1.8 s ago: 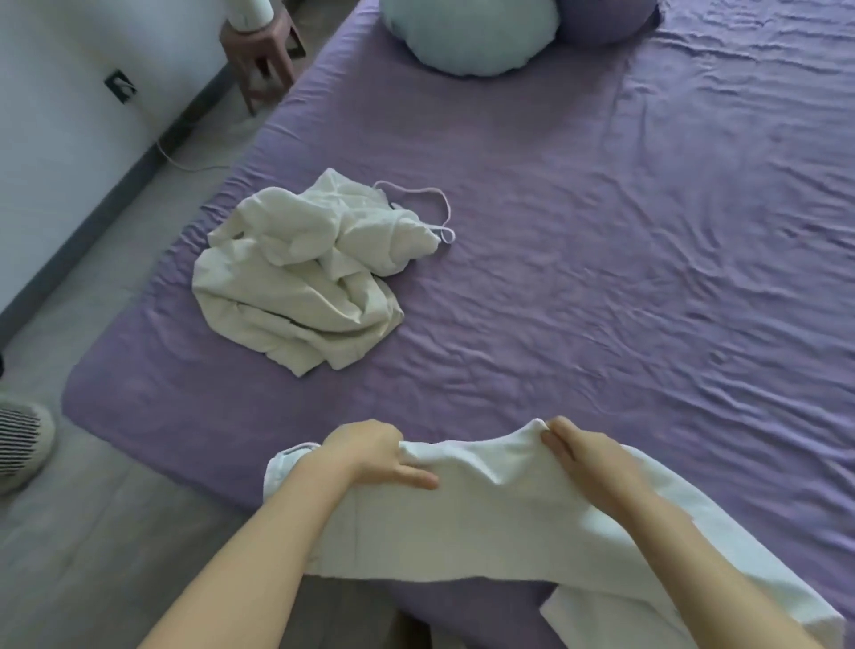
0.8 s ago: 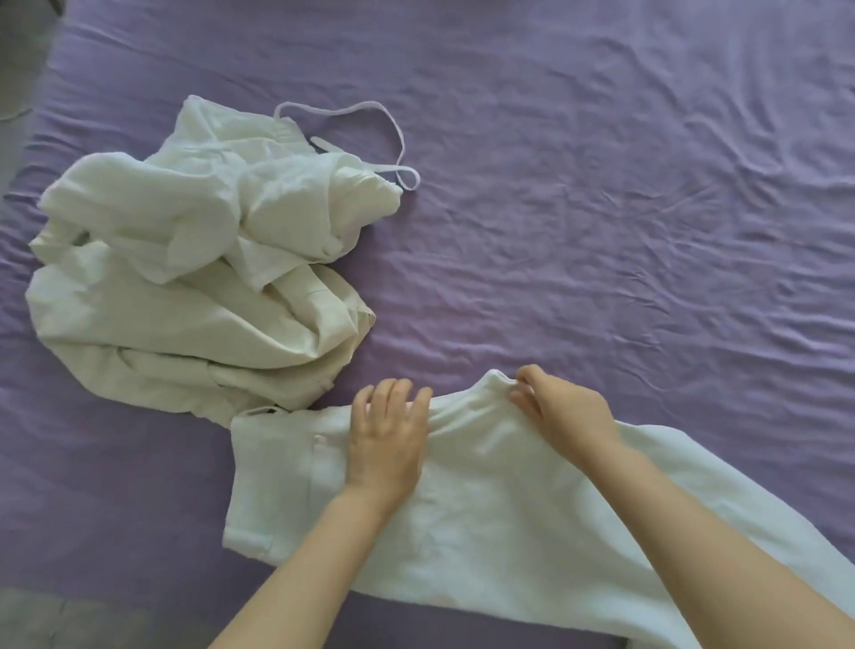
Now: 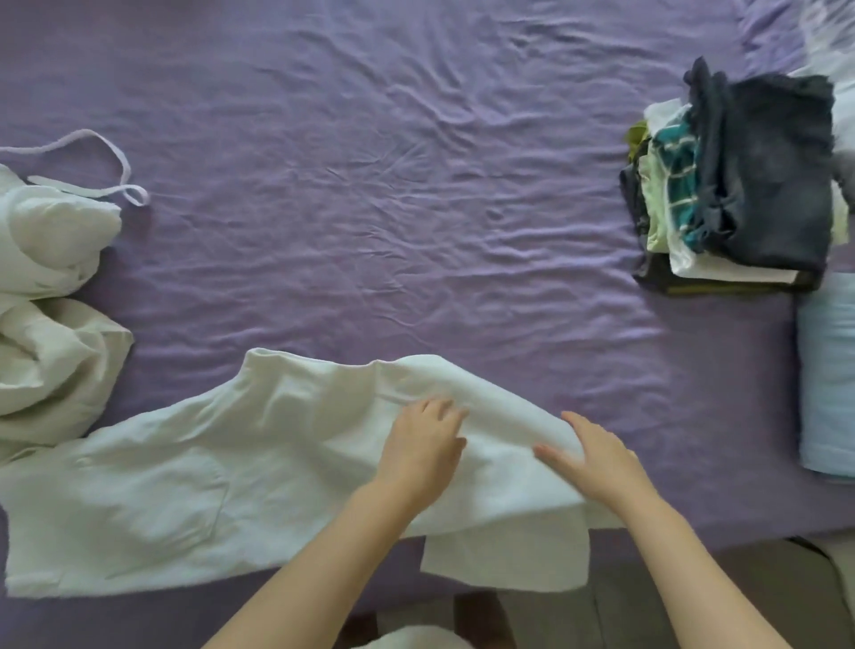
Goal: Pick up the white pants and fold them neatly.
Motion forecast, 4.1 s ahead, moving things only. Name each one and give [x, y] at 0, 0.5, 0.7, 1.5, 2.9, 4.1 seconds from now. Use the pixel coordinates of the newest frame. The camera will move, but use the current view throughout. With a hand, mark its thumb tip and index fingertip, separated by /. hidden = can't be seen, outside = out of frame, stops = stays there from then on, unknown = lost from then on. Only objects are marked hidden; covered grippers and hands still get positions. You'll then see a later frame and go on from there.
white pants: [314, 468] [361, 462] [360, 457] [418, 479] [324, 459] [468, 456]
left hand: [461, 427]/[465, 395] [532, 388]/[517, 351] [541, 394]/[521, 345] [587, 338]/[584, 363] [439, 386]/[452, 357] [574, 406]/[561, 392]
right hand: [534, 446]/[560, 412] [567, 422]/[573, 419] [560, 454]/[557, 435] [619, 392]/[642, 382] [495, 384]/[494, 357] [640, 401]/[633, 405]

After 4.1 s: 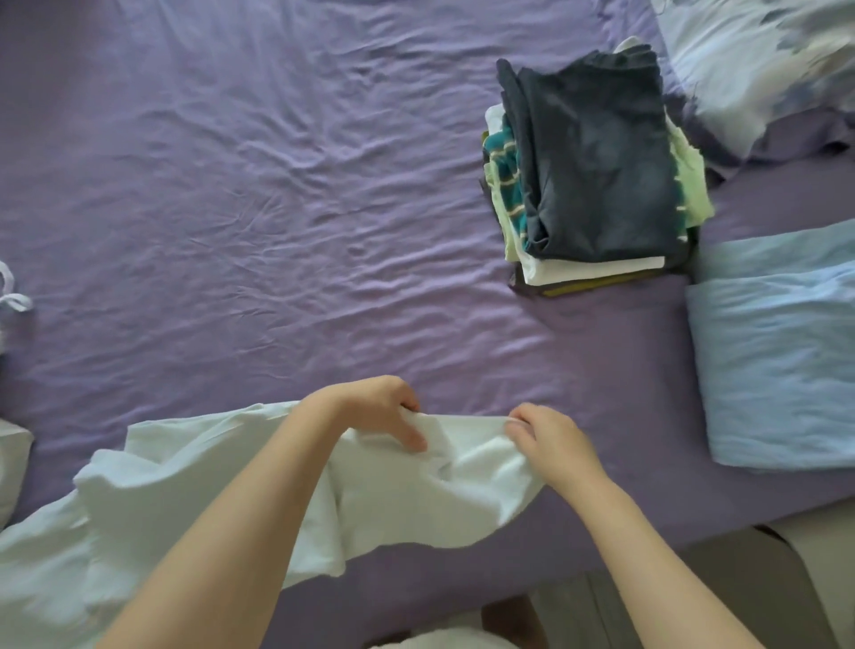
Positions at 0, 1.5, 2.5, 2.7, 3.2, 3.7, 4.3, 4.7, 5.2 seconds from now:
white pants: [314, 515] [308, 465] [290, 489] [225, 518] [239, 499] [49, 609] [234, 515] [270, 497] [281, 489]
left hand: [423, 444]/[419, 429] [510, 327]/[531, 320] [398, 444]/[376, 406] [288, 476]/[286, 450] [120, 543]/[93, 538] [136, 561]/[141, 481] [345, 433]/[338, 385] [427, 434]/[410, 384] [467, 438]/[443, 371]
right hand: [511, 422]/[511, 425] [567, 419]/[593, 430] [419, 432]/[411, 378] [349, 463]/[337, 423] [285, 524]/[269, 475] [87, 529]/[94, 459] [531, 395]/[527, 352] [560, 384]/[554, 353] [571, 400]/[566, 365]

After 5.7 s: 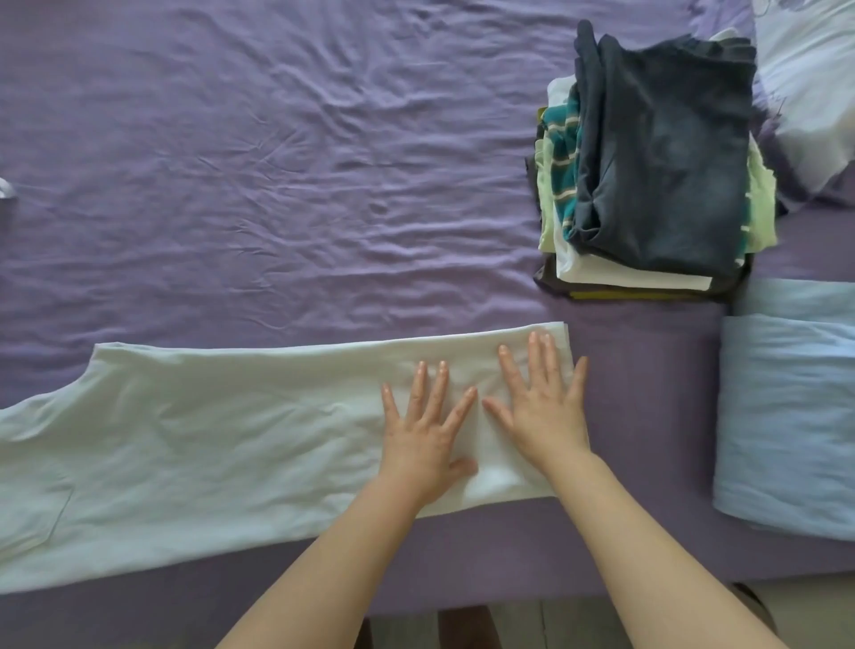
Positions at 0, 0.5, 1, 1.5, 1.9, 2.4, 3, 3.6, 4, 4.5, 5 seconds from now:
white pants: [247, 448] [234, 456] [231, 449] [192, 457] [120, 448] outside [151, 508] [311, 453] [330, 453] [304, 464] [261, 543]
left hand: [476, 458]/[472, 381] [396, 452]/[368, 381] [174, 406]/[133, 360] [74, 430]/[82, 378] outside outside [5, 469]/[65, 434] [127, 457]/[74, 425] [141, 455]/[116, 437] [114, 464]/[92, 444] [63, 496]/[199, 457]
right hand: [485, 395]/[498, 342] [448, 457]/[465, 395] [198, 452]/[178, 392] [134, 452]/[136, 383] outside outside [86, 483]/[74, 396] [258, 460]/[290, 403] [290, 463]/[321, 408] [215, 475]/[242, 417] [174, 548]/[168, 451]

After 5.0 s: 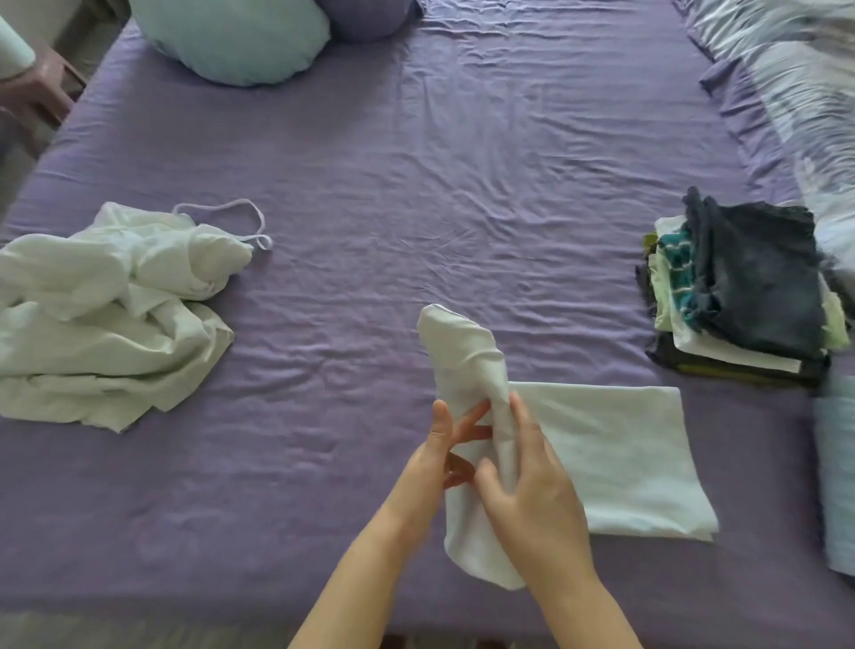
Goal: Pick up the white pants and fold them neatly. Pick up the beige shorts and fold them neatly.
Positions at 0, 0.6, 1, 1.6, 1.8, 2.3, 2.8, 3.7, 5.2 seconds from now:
white pants: [561, 448] [617, 455] [598, 458] [602, 462] [623, 472] [852, 502] outside outside hidden
left hand: [444, 401]/[499, 401] [591, 469]/[594, 430] [576, 473]/[578, 432] [541, 446]/[512, 433] [544, 445]/[523, 433] [721, 465]/[722, 440] outside outside outside
right hand: [478, 459]/[509, 383] [701, 465]/[716, 419] [674, 476]/[690, 443] [670, 467]/[683, 469] [701, 483]/[714, 487] outside outside outside outside

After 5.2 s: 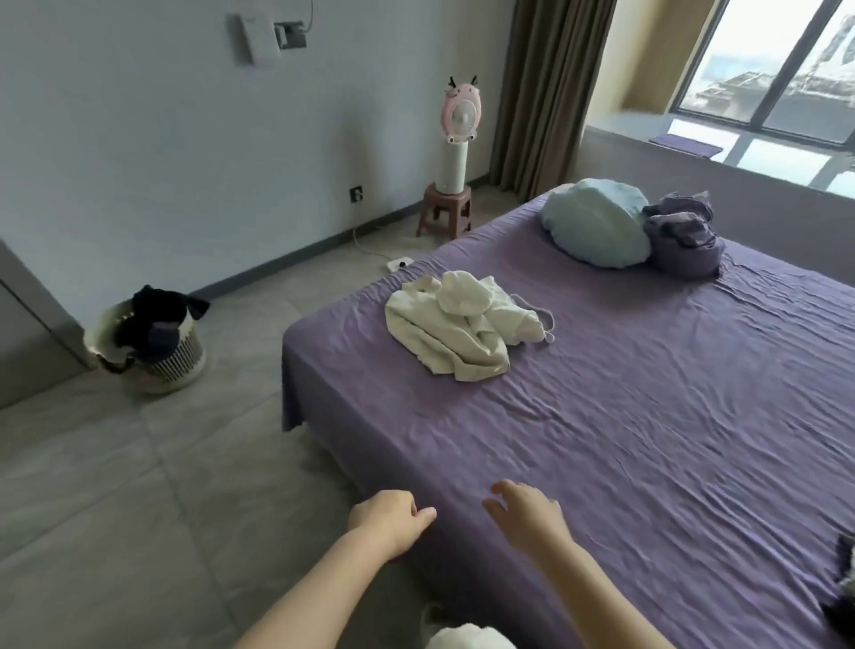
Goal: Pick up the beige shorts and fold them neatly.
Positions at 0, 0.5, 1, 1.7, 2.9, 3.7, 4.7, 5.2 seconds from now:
beige shorts: [441, 335] [441, 335] [441, 335] [433, 354] [492, 311] [516, 294] [531, 308] [565, 324]
left hand: [433, 507]/[412, 515] [429, 376]/[413, 391] [456, 342]/[444, 354] [455, 335]/[453, 342] [537, 145]/[513, 184] [513, 159]/[510, 169] [547, 155]/[534, 169] [596, 159]/[588, 168]
right hand: [487, 495]/[492, 485] [478, 379]/[489, 397] [488, 342]/[495, 346] [486, 320]/[488, 327] [533, 179]/[536, 156] [574, 178]/[568, 168] [584, 221]/[574, 219] [671, 294]/[663, 280]

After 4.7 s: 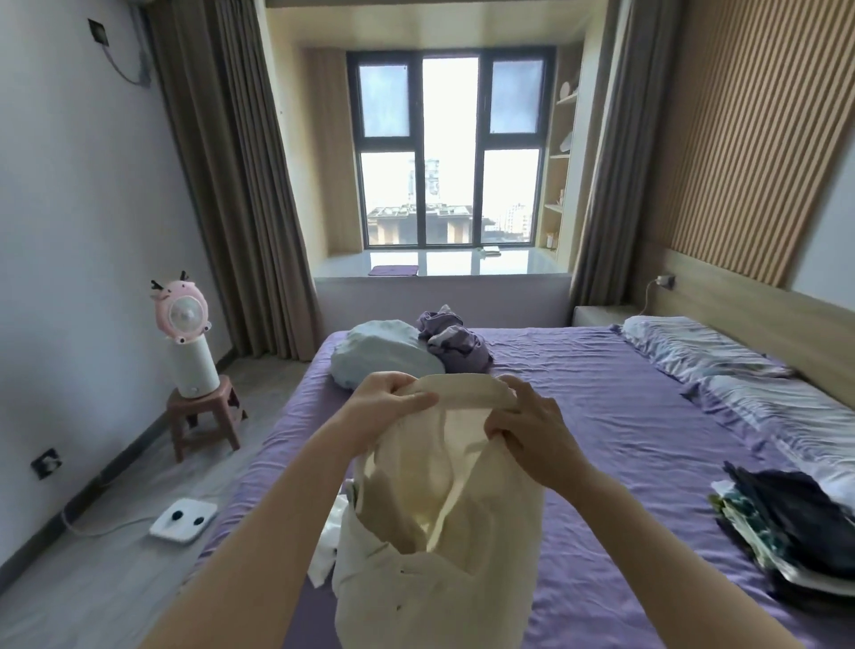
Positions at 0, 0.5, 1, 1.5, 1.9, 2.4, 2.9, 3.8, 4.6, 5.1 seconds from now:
beige shorts: [441, 515] [530, 518] [680, 540] [723, 570] [712, 575] [729, 595] [748, 575] [711, 528] [725, 559] [694, 529]
left hand: [437, 391]/[421, 406] [487, 375]/[481, 384] [571, 398]/[565, 401] [578, 424]/[576, 433] [568, 462]/[575, 461] [550, 481]/[576, 489] [573, 502]/[564, 491] [598, 451]/[574, 454] [594, 459]/[572, 455] [580, 434]/[561, 436]
right hand: [500, 432]/[492, 437] [633, 471]/[624, 465] [728, 469]/[711, 469] [814, 557]/[801, 522] [769, 494]/[789, 497] [763, 481]/[747, 493] [781, 475]/[827, 490] [764, 422]/[753, 419] [745, 460]/[774, 451] [750, 428]/[757, 427]

